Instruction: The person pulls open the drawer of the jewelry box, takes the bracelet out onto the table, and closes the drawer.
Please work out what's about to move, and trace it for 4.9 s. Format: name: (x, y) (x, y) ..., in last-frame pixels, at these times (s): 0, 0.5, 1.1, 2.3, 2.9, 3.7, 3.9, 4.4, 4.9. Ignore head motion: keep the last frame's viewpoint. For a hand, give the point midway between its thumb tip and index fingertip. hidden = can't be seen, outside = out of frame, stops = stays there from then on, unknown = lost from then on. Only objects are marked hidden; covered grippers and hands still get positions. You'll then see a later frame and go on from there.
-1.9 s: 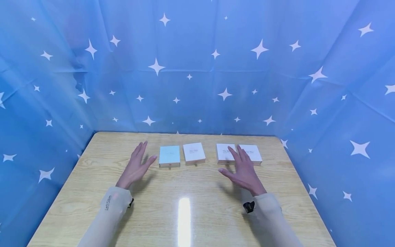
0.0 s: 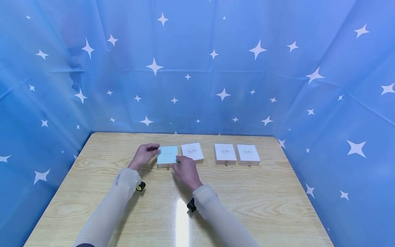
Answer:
light blue jewelry box: (167, 156) (168, 156) (167, 158) (166, 172) (169, 177) stops
left hand: (164, 148) (165, 149) (163, 152) (164, 173) (168, 181) (168, 181) (168, 177) (175, 172) (181, 176)
right hand: (179, 160) (181, 166) (180, 162) (183, 167) (184, 168) (184, 168) (186, 167) (191, 172) (190, 183)

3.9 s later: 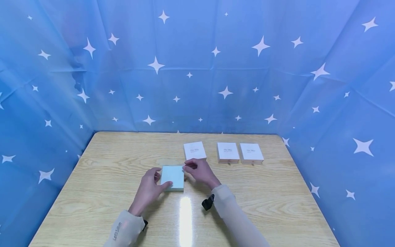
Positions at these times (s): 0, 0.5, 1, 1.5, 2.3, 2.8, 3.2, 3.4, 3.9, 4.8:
left hand: (171, 176) (178, 171) (184, 175) stops
right hand: (189, 166) (193, 171) (192, 182) (190, 183) (189, 182) (190, 182) (192, 181) (194, 181) (198, 180) (203, 181)

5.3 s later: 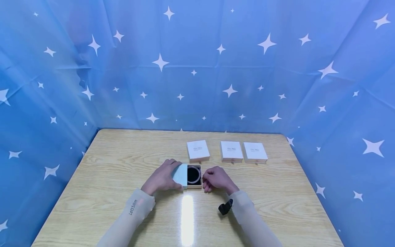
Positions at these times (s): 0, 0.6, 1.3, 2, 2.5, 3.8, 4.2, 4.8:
right hand: (208, 180) (211, 180) (214, 180) (213, 171) (207, 170) (195, 175) stops

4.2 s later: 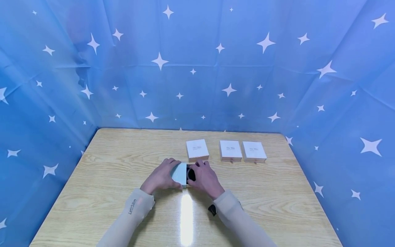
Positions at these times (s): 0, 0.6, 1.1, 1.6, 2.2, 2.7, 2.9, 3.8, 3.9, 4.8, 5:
bangle bracelet: (194, 174) (194, 174) (194, 174) (196, 171) (207, 172) (212, 189) (212, 195) (212, 205) stops
right hand: (195, 174) (193, 175) (194, 175) (196, 172) (206, 172) (211, 186) (210, 193) (211, 209) (211, 209) (217, 186) (219, 180)

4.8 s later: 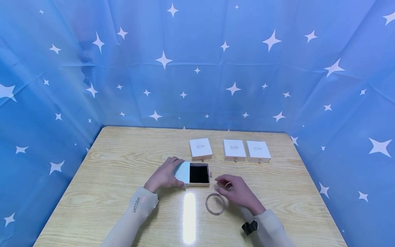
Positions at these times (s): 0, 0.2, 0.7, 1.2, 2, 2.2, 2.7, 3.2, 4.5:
right hand: (220, 186) (222, 180) (218, 173) (215, 175) (212, 175) (210, 175) (205, 175) (201, 174) (195, 174)

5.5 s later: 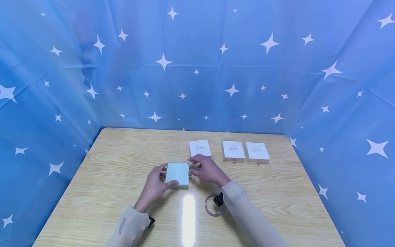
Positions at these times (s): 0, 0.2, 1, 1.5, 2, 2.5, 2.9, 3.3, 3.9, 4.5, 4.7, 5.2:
light blue jewelry box: (177, 175) (178, 175) (177, 175) (174, 174) (169, 173) (162, 172) stops
left hand: (178, 173) (177, 177) (175, 178) (167, 173) (163, 166) (159, 162) (159, 161) (163, 153) (180, 144) (195, 140) (195, 140) (198, 144)
right hand: (193, 167) (192, 168) (190, 170) (189, 174) (183, 176) (176, 177) (176, 177) (179, 172) (200, 157) (211, 151) stops

